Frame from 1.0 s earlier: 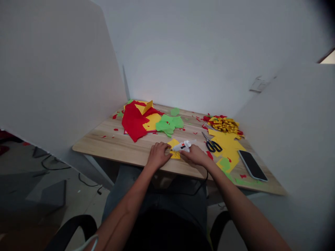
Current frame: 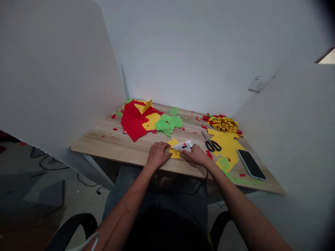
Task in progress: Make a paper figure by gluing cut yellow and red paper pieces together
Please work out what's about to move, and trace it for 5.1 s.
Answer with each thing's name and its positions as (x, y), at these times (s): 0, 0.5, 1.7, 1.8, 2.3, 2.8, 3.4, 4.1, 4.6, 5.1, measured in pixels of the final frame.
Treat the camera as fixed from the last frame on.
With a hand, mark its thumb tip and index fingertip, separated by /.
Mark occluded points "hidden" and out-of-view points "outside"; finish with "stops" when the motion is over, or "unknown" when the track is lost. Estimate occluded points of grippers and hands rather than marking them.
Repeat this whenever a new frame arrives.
white hot glue gun: (185, 146) (184, 147) (185, 147) (185, 147) (185, 147) (185, 147) (184, 147) (185, 147) (193, 146) (196, 147)
right hand: (182, 150)/(183, 152) (181, 151)/(183, 152) (182, 151)/(184, 153) (182, 151)/(184, 153) (182, 151)/(184, 153) (182, 152)/(183, 154) (182, 152)/(183, 154) (182, 152)/(184, 154) (188, 150)/(190, 158) (189, 151)/(190, 156)

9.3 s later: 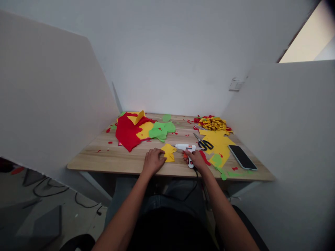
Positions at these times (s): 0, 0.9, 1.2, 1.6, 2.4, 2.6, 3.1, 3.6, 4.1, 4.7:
white hot glue gun: (188, 148) (188, 148) (188, 149) (187, 149) (178, 150) stops
right hand: (185, 150)/(183, 154) (184, 151)/(183, 155) (183, 153)/(185, 157) (183, 153)/(182, 158) (176, 155)/(179, 156) stops

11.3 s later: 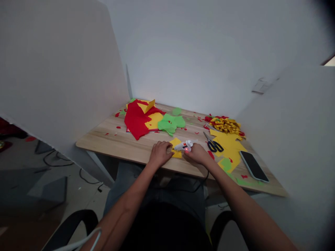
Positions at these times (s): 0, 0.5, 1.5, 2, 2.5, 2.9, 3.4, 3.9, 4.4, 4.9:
white hot glue gun: (186, 146) (186, 145) (186, 145) (199, 140) (202, 143) (200, 144) (199, 144) (197, 146) (192, 150) (192, 149)
left hand: (173, 153)/(172, 147) (173, 153)/(172, 147) (173, 153)/(172, 147) (173, 152)/(172, 147) (173, 152)/(173, 150) (173, 152)/(173, 147) (173, 152)/(172, 153) (178, 156)/(179, 151) (177, 158)/(179, 154) (177, 159)/(179, 154)
right hand: (186, 152)/(188, 152) (186, 151)/(188, 152) (186, 151)/(189, 151) (192, 144)/(192, 150) (195, 145)/(194, 148) (194, 146)/(192, 150) (193, 146)/(192, 151) (194, 151)/(195, 153) (193, 156)/(192, 155) (192, 155)/(193, 154)

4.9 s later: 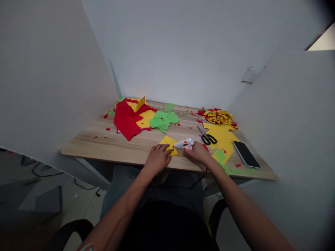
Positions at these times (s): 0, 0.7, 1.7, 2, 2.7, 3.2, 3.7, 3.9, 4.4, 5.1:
white hot glue gun: (186, 144) (186, 144) (187, 144) (185, 144) (192, 142) (197, 140) (197, 141) (197, 142) (190, 146) (183, 148)

